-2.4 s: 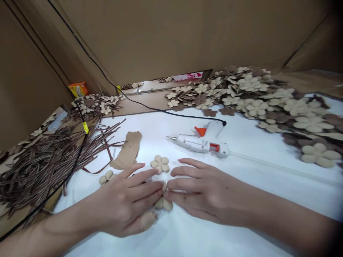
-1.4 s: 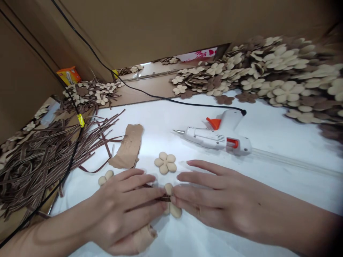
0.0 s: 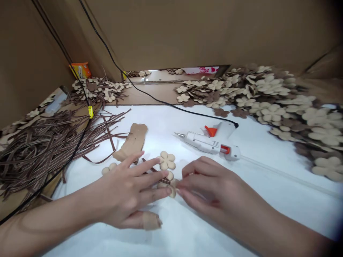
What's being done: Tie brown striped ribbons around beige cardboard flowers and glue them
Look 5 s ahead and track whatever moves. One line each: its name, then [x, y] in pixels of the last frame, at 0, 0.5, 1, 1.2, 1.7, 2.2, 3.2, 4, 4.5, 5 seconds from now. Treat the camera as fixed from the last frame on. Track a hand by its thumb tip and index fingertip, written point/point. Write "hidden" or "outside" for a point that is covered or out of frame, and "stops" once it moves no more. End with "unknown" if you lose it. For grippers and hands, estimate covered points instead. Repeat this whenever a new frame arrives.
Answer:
beige cardboard flower: [168, 185] [167, 183] [166, 187] [166, 184] [166, 185] [168, 184] [169, 184] [169, 181] [174, 187] [184, 187]
brown striped ribbon: [163, 180] [168, 186] [161, 189] [162, 187] [161, 188] [163, 193] [167, 201] [167, 200] [177, 212] [191, 211]
left hand: [157, 221]/[171, 190] [175, 240]/[175, 190] [169, 232]/[175, 194] [167, 231]/[177, 195] [162, 219]/[175, 194] [153, 182]/[150, 190] [157, 196]/[151, 212] [159, 183]/[162, 173] [177, 189]/[169, 178] [184, 196]/[172, 183]
right hand: [184, 184]/[177, 189] [176, 177]/[174, 186] [176, 177]/[176, 186] [173, 177]/[176, 185] [172, 177]/[174, 184] [177, 178]/[175, 184] [176, 176]/[176, 185] [184, 183]/[175, 183] [180, 182]/[173, 166] [196, 170]/[189, 163]

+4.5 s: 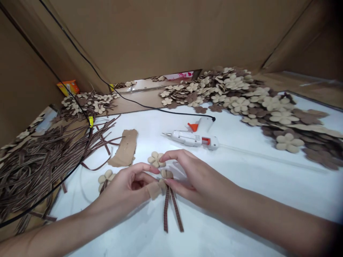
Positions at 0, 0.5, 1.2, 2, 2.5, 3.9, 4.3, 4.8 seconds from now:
beige cardboard flower: [165, 180] [173, 179] [175, 195] [172, 178] [172, 182] [167, 178] [167, 177] [162, 177]
brown striped ribbon: [169, 201] [181, 198] [188, 190] [192, 172] [192, 172] [186, 172] [184, 168] [177, 173]
left hand: [165, 181]/[160, 174] [172, 185]/[164, 178] [180, 193]/[171, 204] [181, 180]/[177, 171] [183, 185]/[182, 183] [176, 175]/[177, 182] [176, 174]/[174, 175] [173, 169]/[167, 174]
right hand: [169, 175]/[161, 162] [180, 161]/[173, 156] [184, 189]/[164, 185] [179, 174]/[173, 167] [182, 172]/[183, 178] [183, 170]/[184, 173] [186, 163]/[179, 156] [186, 168]/[182, 155]

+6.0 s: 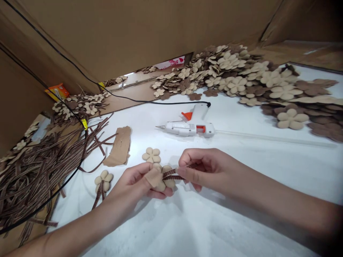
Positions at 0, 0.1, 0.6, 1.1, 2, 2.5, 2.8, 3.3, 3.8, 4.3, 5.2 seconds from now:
beige cardboard flower: [162, 178] [161, 178] [159, 182] [161, 181] [159, 185] [162, 194] [155, 194] stops
brown striped ribbon: [175, 174] [177, 177] [178, 180] [178, 180] [178, 181] [178, 191] [171, 190] stops
beige cardboard flower: [152, 156] [152, 156] [152, 156] [152, 156] [152, 156] [152, 156] [152, 168] [121, 184] stops
brown striped ribbon: hidden hidden hidden hidden hidden hidden hidden [81, 171] [27, 143] outside [93, 151]
left hand: [164, 169]/[171, 176] [171, 177]/[172, 178] [171, 176]/[162, 185] [171, 177]/[163, 186] [174, 180]/[166, 191] [157, 198]/[162, 205] [149, 208]/[143, 179] [89, 154]/[84, 160] [85, 181]/[67, 196] outside [90, 154]/[90, 154]
right hand: [173, 174]/[185, 177] [173, 171]/[185, 177] [174, 173]/[188, 178] [173, 169]/[171, 167] [182, 149]/[181, 164] unknown

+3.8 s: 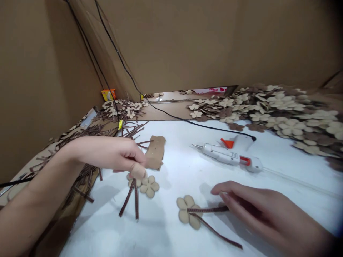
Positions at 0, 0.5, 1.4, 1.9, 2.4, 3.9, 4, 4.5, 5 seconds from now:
brown striped ribbon: [109, 128] [82, 80] [147, 149] [175, 150] [180, 156] [190, 161] [189, 161] stops
left hand: [144, 172]/[129, 178] [93, 81]/[84, 83] [146, 151]/[143, 151] [178, 150]/[169, 149] [180, 155]/[169, 154] [191, 155]/[189, 165] [189, 155]/[186, 165] [190, 160]/[185, 168] [187, 149]/[191, 160]
right hand: [222, 197]/[214, 199] [224, 194]/[215, 193] [218, 196]/[201, 191] [181, 152]/[177, 151] [180, 148]/[173, 145] [190, 142]/[179, 149] [190, 140]/[176, 148] [188, 147]/[189, 157] [193, 147]/[188, 161]

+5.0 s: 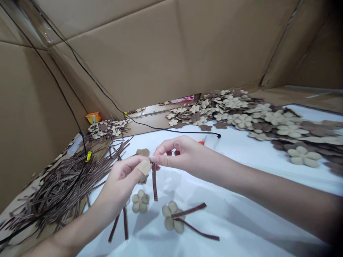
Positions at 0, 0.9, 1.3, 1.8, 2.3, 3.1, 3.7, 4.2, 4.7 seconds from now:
brown striped ribbon: [153, 168] [147, 170] [127, 194] [133, 200] [137, 197] [135, 199] [136, 199] [135, 206] [149, 204]
left hand: [151, 160]/[159, 168] [152, 159]/[151, 166] [136, 189]/[131, 194] [136, 200]/[136, 202] [143, 193]/[136, 183] [136, 190]/[135, 203] [139, 197]/[134, 203] [131, 194]/[129, 199] [131, 205]/[139, 202]
right hand: [154, 158]/[154, 170] [149, 155]/[149, 165] [149, 183]/[139, 177] [146, 204]/[141, 198] [141, 193]/[143, 202] [140, 192]/[142, 200] [142, 194]/[143, 202] [144, 195]/[144, 202] [141, 192]/[144, 200]

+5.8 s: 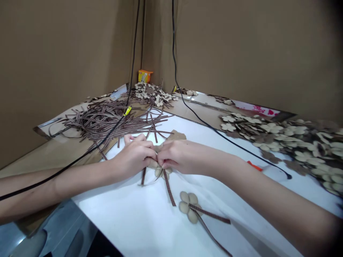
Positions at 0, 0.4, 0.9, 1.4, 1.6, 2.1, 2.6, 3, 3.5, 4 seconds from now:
beige cardboard flower: [162, 170] [161, 169] [161, 169] [161, 170] [161, 170] [164, 174] [155, 176] [157, 180] [178, 157] [178, 159]
brown striped ribbon: [165, 178] [163, 177] [163, 181] [163, 182] [162, 180] [165, 185] [154, 190] [156, 195] [186, 182] [177, 172]
left hand: [157, 160]/[156, 165] [150, 161]/[148, 169] [152, 182]/[148, 187] [156, 178]/[158, 178] [151, 171]/[161, 173] [157, 174]/[163, 175] [151, 164]/[163, 171] [150, 176]/[158, 177] [185, 160]/[176, 149] [183, 160]/[179, 166]
right hand: [166, 162]/[168, 169] [165, 162]/[166, 169] [165, 163]/[167, 170] [163, 161]/[167, 165] [162, 164]/[165, 161] [174, 180]/[178, 179] [170, 188]/[172, 188] [172, 186]/[172, 192] [184, 163]/[179, 180] [185, 166]/[184, 182]

